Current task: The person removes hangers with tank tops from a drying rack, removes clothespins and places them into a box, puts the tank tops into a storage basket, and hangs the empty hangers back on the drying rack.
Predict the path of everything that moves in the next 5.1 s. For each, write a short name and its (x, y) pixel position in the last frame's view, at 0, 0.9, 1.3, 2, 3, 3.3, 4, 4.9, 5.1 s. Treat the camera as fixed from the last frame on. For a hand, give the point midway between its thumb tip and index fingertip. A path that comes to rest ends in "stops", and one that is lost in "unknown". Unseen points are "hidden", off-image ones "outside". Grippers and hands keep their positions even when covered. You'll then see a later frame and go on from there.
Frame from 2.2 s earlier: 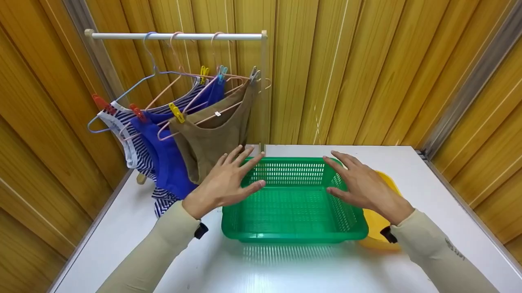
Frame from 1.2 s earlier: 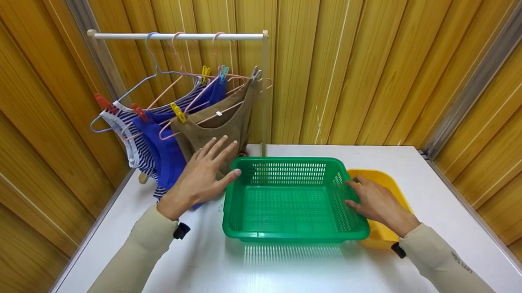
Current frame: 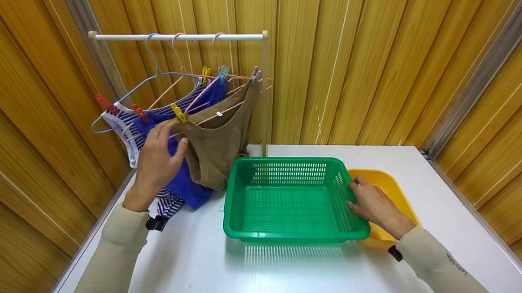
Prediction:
pink wire hanger: (219, 97) (221, 97) (224, 98) (225, 98) (214, 94) (213, 96) (205, 105) (204, 116) (203, 119)
grey clothespin: (256, 75) (256, 75) (256, 75) (256, 75) (247, 59) (247, 61) (239, 63) (241, 72) (241, 74)
yellow clothespin: (179, 113) (184, 116) (188, 117) (190, 118) (178, 126) (176, 130) (165, 147) (162, 163) (161, 167)
left hand: (187, 133) (187, 126) (197, 129) (202, 131) (191, 136) (189, 141) (180, 155) (175, 170) (175, 173)

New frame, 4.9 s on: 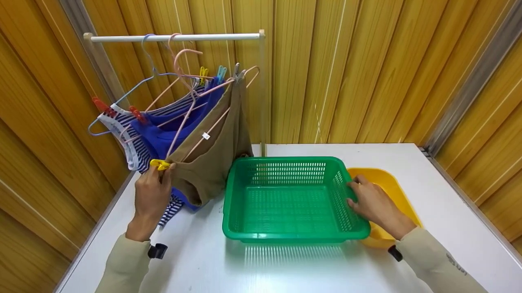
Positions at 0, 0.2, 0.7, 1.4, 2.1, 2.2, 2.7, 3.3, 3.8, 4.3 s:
brown tank top: (214, 153) (214, 155) (215, 158) (236, 149) (262, 135) (269, 136) (277, 160) (275, 172) (273, 176) (273, 179)
pink wire hanger: (201, 116) (201, 120) (205, 129) (232, 123) (257, 108) (265, 111) (282, 132) (291, 159) (292, 167) (292, 171)
grey clothespin: (238, 72) (238, 73) (247, 84) (278, 82) (313, 61) (324, 66) (340, 102) (337, 142) (334, 156) (335, 158)
yellow clothespin: (160, 164) (159, 168) (160, 176) (182, 166) (202, 151) (209, 151) (223, 157) (238, 172) (241, 178) (242, 185)
left hand: (174, 171) (173, 175) (176, 182) (195, 173) (216, 159) (222, 160) (237, 169) (248, 186) (248, 192) (249, 197)

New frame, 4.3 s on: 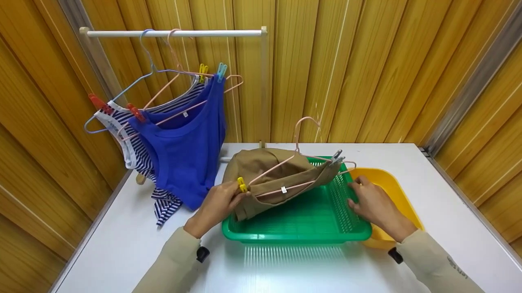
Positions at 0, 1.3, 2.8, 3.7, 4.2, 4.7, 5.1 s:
grey clothespin: (337, 158) (338, 157) (342, 156) (376, 184) (375, 206) (368, 215) hidden
right hand: (353, 195) (343, 157) (352, 159) (377, 187) (375, 208) (377, 199) (371, 185)

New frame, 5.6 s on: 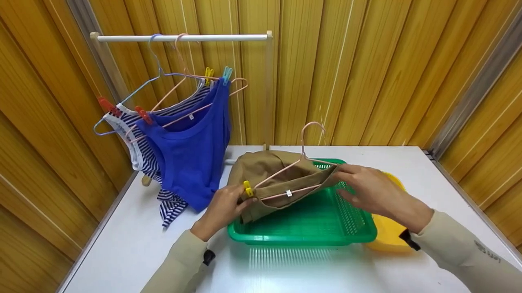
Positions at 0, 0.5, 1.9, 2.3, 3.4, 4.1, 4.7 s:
brown tank top: (277, 181) (270, 181) (278, 164) (278, 163) (276, 181) stops
yellow clothespin: (248, 189) (248, 188) (247, 188) (250, 192) (305, 150) (364, 166) (377, 196)
right hand: (337, 191) (291, 190) (249, 191) (253, 191) (305, 155) (364, 168) (375, 199)

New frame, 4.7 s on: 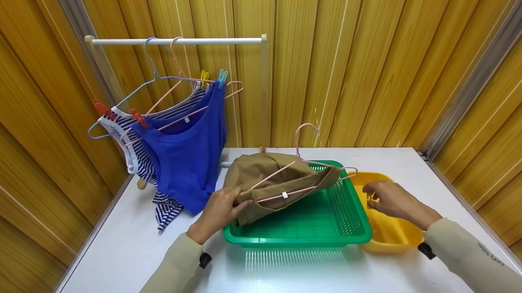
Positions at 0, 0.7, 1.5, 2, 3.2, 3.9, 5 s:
yellow clothespin: (371, 197) (374, 217) (375, 231) stops
left hand: (250, 203) (251, 203) (251, 204) (251, 204) (251, 203) (242, 206) (241, 210)
right hand: (370, 201) (377, 220) (366, 184) (343, 171) (345, 176) (347, 177) (369, 178)

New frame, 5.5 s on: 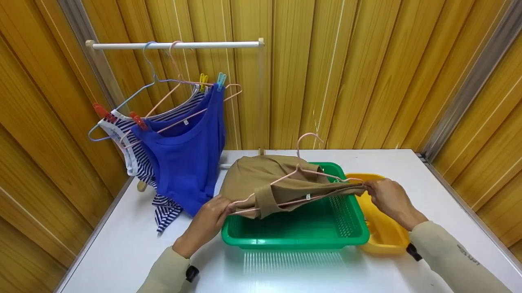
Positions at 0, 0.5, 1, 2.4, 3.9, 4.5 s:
left hand: (239, 211) (241, 211) (241, 209) (268, 196) (260, 193) (244, 193)

